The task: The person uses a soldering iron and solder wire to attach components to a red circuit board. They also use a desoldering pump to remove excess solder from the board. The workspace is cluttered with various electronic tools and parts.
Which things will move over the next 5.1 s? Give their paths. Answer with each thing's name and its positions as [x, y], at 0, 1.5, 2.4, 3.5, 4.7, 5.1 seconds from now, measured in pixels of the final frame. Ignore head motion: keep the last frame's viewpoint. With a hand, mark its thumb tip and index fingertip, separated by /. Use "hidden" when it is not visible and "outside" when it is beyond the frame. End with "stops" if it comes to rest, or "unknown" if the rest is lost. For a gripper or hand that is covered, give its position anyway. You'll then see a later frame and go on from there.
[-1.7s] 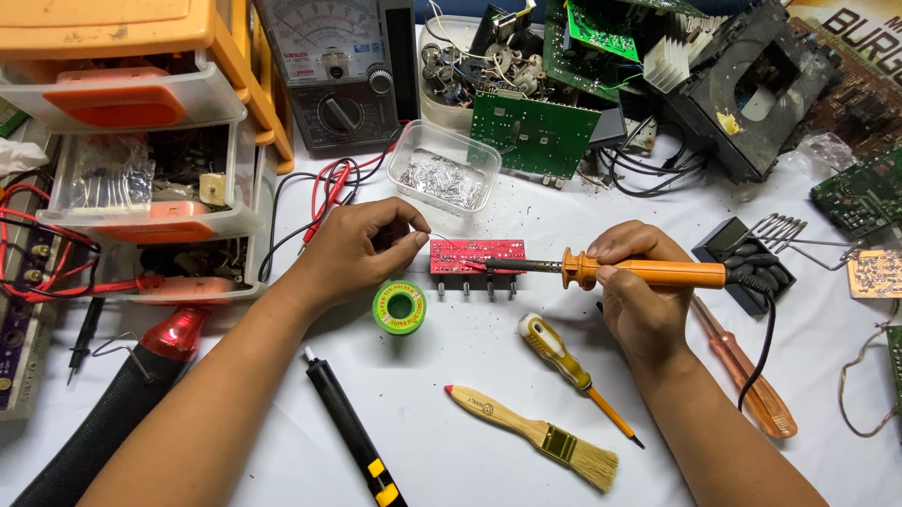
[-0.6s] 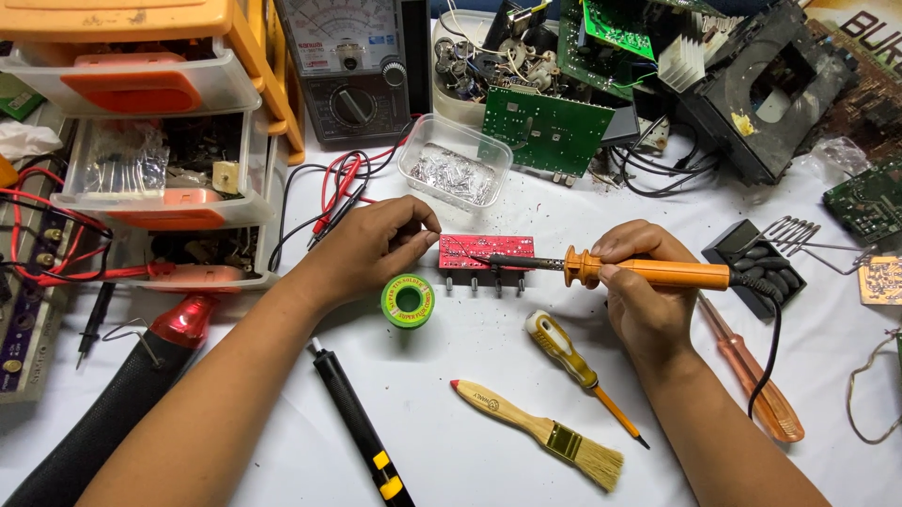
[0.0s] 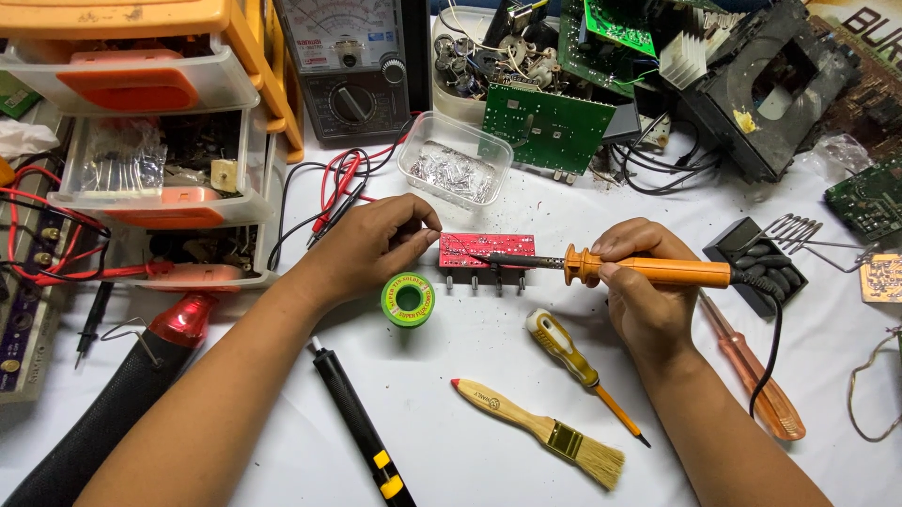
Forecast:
orange soldering iron: [623, 269] [627, 269] [627, 269] [625, 269] [641, 265] [638, 265]
right hand: [605, 265]/[612, 260] [613, 264]/[621, 260] [613, 266]/[622, 260] [610, 265]/[619, 260] [628, 263]/[635, 255] [626, 263]/[633, 255]

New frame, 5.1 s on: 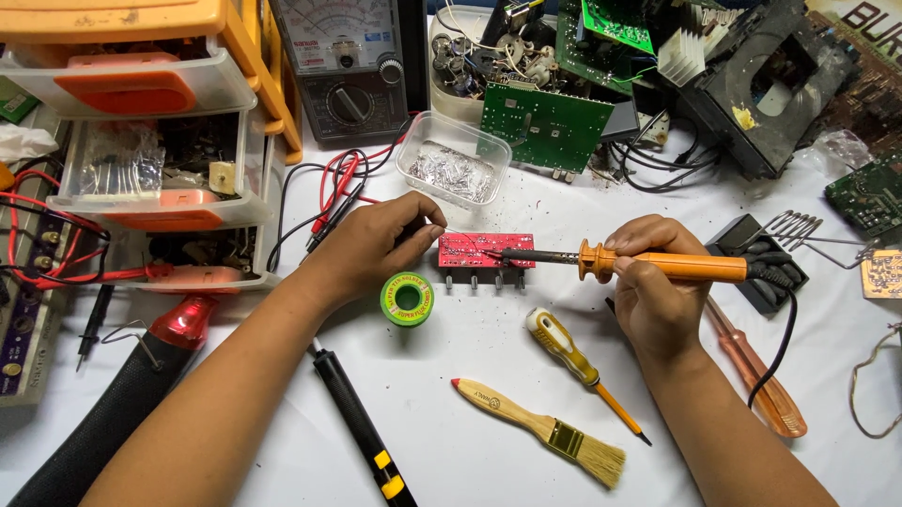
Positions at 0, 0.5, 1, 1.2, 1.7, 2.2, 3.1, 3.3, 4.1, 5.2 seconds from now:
orange soldering iron: [637, 263] [634, 265] [632, 265] [633, 265] [632, 266] [633, 265] [629, 264] [628, 266] [633, 264] [683, 242]
thin silver solder wire: [462, 235] [462, 238] [462, 239] [463, 239] [462, 237] [460, 235] [460, 238] [459, 238] [461, 233] [463, 212]
right hand: [625, 262]/[632, 253] [621, 262]/[628, 257] [619, 264]/[628, 258] [620, 264]/[628, 258] [615, 264]/[625, 258] [620, 262]/[630, 256] [615, 263]/[623, 257] [614, 263]/[624, 257] [622, 262]/[630, 256] [671, 240]/[678, 231]

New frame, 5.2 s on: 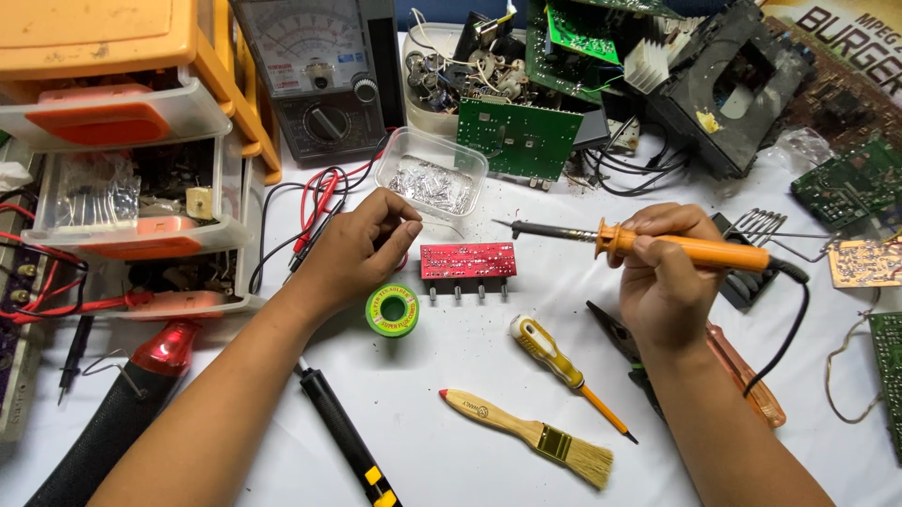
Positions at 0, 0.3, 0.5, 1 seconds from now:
orange soldering iron: [654, 245] [706, 233] [692, 252] [671, 262]
green solder spool: [392, 310] [392, 310] [392, 310] [367, 343]
thin silver solder wire: [443, 225] [439, 220] [424, 211] [444, 226]
left hand: [413, 229]/[414, 221] [409, 225]/[404, 225] [394, 211]/[392, 213] [417, 237]/[424, 235]
right hand: [642, 244]/[649, 235] [695, 232]/[695, 229] [684, 249]/[683, 247] [658, 259]/[665, 250]

